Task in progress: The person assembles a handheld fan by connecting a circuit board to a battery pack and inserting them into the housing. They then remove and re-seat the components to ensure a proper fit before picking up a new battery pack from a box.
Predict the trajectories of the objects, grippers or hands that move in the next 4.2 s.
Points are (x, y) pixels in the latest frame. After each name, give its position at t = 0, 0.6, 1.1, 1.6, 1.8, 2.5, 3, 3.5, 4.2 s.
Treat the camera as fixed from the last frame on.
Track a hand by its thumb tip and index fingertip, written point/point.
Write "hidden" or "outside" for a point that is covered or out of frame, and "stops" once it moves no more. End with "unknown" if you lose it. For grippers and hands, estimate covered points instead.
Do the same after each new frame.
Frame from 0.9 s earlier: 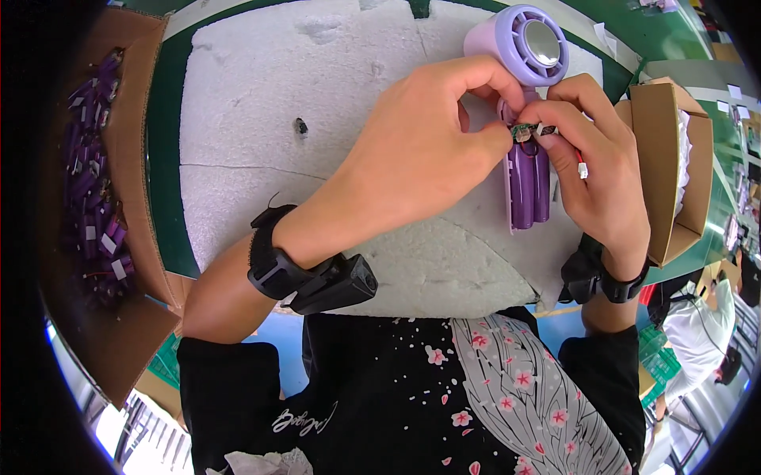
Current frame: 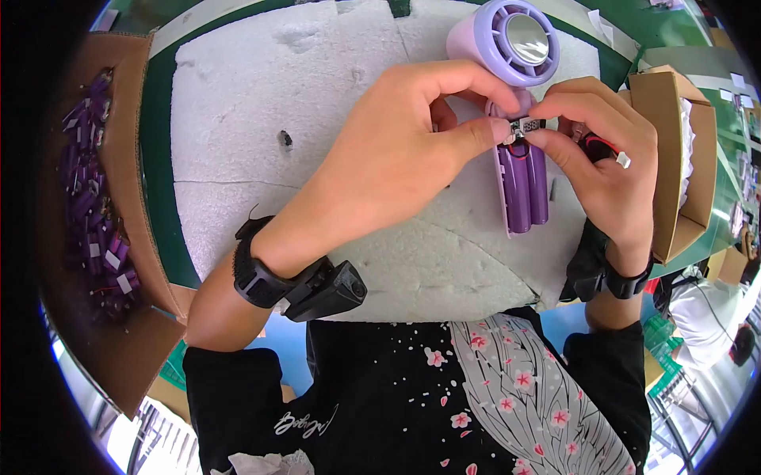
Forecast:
lavender handheld fan with open battery housing: (515, 104) (515, 105) (511, 106) (507, 106) (509, 104) (511, 107) (518, 103) (520, 109) (482, 89)
small circuit board with digital display: (526, 127) (529, 126) (522, 128) (517, 132) (518, 128) (519, 131) (528, 127) (527, 135) (490, 112)
battery pack with red wire and white plug: (596, 146) (587, 150) (583, 143) (578, 145) (580, 138) (577, 142) (584, 140) (590, 134) (579, 147)
left hand: (501, 133)/(502, 111) (500, 136)/(507, 117) (479, 162)/(502, 125) (480, 158)/(503, 127) (480, 155)/(503, 124) (479, 148)/(503, 123) (497, 156)/(508, 120) (493, 159)/(506, 130) (464, 122)/(461, 106)
right hand: (544, 134)/(543, 109) (539, 136)/(537, 115) (537, 130)/(534, 110) (533, 139)/(523, 114) (532, 135)/(526, 110) (533, 136)/(529, 117) (544, 130)/(539, 112) (536, 143)/(541, 116) (532, 137)/(526, 106)

